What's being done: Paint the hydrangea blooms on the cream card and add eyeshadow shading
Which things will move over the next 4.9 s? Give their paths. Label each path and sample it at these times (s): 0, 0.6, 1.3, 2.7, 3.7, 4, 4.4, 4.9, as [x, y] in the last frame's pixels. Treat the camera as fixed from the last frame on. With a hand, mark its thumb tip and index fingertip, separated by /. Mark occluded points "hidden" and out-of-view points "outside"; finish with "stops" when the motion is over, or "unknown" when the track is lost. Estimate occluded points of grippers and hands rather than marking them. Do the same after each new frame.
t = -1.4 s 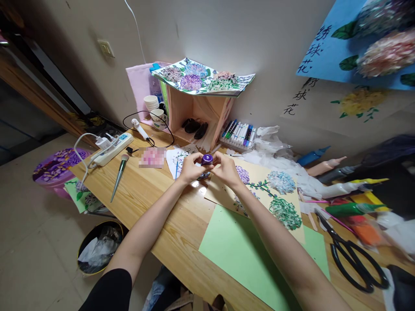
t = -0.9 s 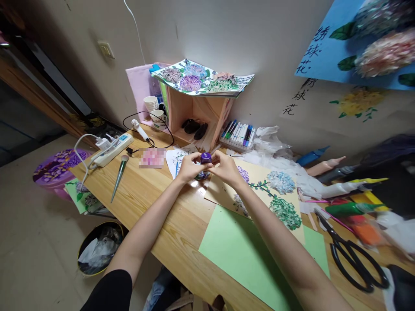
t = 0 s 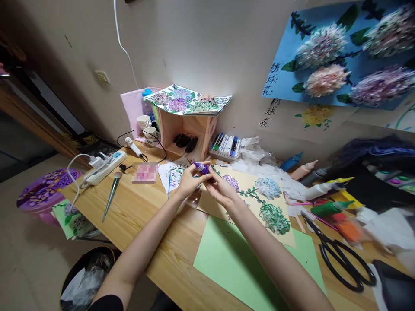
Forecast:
purple paint bottle: [202, 168] [203, 165] [206, 166] [230, 169] [228, 183] [254, 201] [342, 178] [353, 149]
left hand: [211, 175]/[210, 165] [212, 170]/[209, 164] [215, 168]/[212, 162] [242, 161]/[232, 157] [238, 164]/[239, 170] [264, 181]/[252, 189] [391, 166]/[370, 170] [383, 142]/[355, 145]
right hand: [209, 166]/[202, 169] [206, 176]/[205, 171] [206, 174]/[205, 172] [224, 170]/[228, 165] [231, 184]/[219, 182] [275, 206]/[241, 204] [370, 194]/[318, 185] outside

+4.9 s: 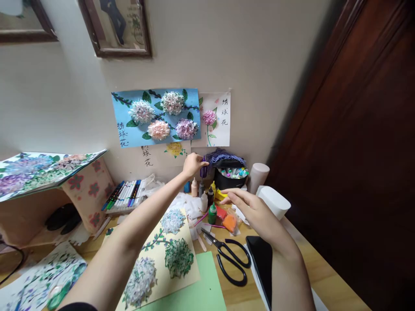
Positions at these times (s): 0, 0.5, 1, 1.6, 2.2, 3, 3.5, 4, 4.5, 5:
purple paint bottle: [204, 168] [202, 186] [202, 187] hidden hidden hidden [204, 189] stops
white paint bottle: [204, 202] [204, 202] [204, 202] [204, 202] [204, 202] [204, 202] [205, 203] [158, 205] [83, 258] [67, 276]
left hand: [210, 161]/[202, 167] [206, 171]/[202, 170] [206, 176]/[203, 175] [212, 181]/[208, 177] [213, 174]/[214, 174] [210, 180]/[211, 179] [209, 196]/[206, 196] [130, 203]/[135, 205] [36, 297]/[50, 268] [53, 290]/[52, 281]
right hand: [228, 194]/[220, 192] [229, 192]/[220, 190] [229, 190]/[221, 192] [230, 188]/[224, 193] [234, 187]/[227, 193] [237, 188]/[230, 194] [236, 184]/[230, 192] [153, 254]/[154, 245] [41, 293]/[62, 272] [54, 295]/[55, 288]

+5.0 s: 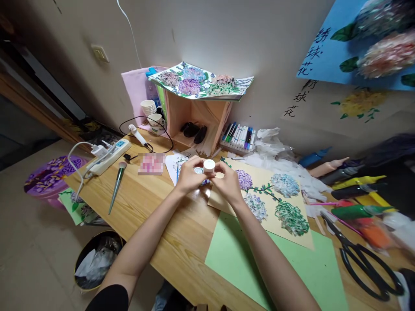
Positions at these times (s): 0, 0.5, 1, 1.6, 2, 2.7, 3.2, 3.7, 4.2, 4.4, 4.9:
white paint bottle: [209, 168] [210, 169] [211, 170] [212, 169] [215, 165] [278, 174] outside outside outside outside outside
left hand: [214, 172]/[211, 166] [214, 174]/[211, 168] [215, 175]/[210, 170] [216, 174]/[210, 170] [218, 170]/[216, 162] [256, 177]/[250, 168] [378, 200]/[366, 194] [371, 187]/[354, 183] [414, 201]/outside outside outside
right hand: [210, 174]/[210, 171] [209, 172]/[213, 175] [211, 173]/[213, 176] [211, 172]/[214, 175] [212, 170]/[215, 168] [257, 178]/[250, 171] [347, 201]/[333, 195] outside outside outside outside

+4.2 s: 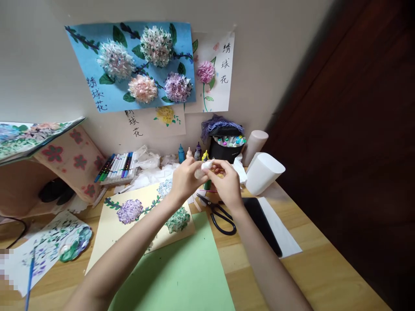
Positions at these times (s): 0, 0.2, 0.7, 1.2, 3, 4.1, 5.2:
white paint bottle: [204, 168] [204, 174] [205, 192] [205, 191] [197, 172] [192, 181] [192, 181]
thin blue paintbrush: [30, 276] [30, 276] [30, 276] [30, 276] [30, 276] [24, 289] [88, 235]
flower-shaped paint palette: [75, 243] [75, 243] [75, 243] [75, 243] [75, 243] [75, 243] [68, 258]
left hand: [204, 173]/[205, 167] [207, 178]/[208, 176] [208, 195]/[214, 191] [208, 191]/[217, 191] [200, 177]/[198, 169] outside [60, 250]/[62, 252]
right hand: [207, 168]/[210, 164] [206, 171]/[210, 171] [208, 180]/[204, 181] [210, 177]/[207, 177] [208, 176]/[210, 185] outside [54, 257]/[62, 252]

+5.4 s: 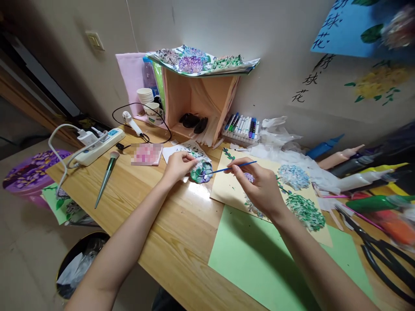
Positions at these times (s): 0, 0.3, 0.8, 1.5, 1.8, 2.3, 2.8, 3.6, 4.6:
thin blue paintbrush: [230, 168] [224, 172] [220, 177] [221, 178] [224, 175] [223, 176] [223, 177] [224, 180] [228, 175]
right hand: [234, 168]/[230, 169] [229, 172]/[225, 173] [226, 176]/[221, 178] [225, 178]/[219, 179] [225, 178]/[219, 179] [225, 178]/[219, 179] [225, 178]/[219, 180] [228, 179]/[221, 181] [229, 177]/[222, 178]

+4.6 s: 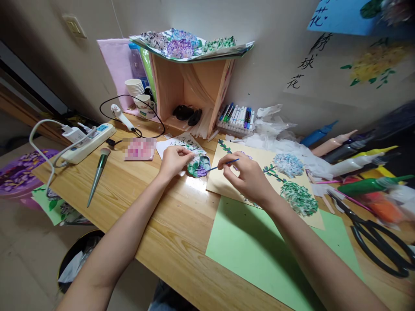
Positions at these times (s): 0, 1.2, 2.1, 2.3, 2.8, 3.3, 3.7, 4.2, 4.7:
thin blue paintbrush: [221, 165] [220, 167] [220, 168] [219, 168] [220, 164] [221, 163] [221, 163] [223, 165] [255, 161]
right hand: [224, 167]/[216, 170] [222, 169]/[215, 172] [223, 167]/[217, 171] [223, 167]/[216, 171] [223, 167]/[217, 171] [225, 165]/[218, 170] [224, 166]/[218, 170] [228, 161]/[222, 171] [266, 161]/[250, 161]

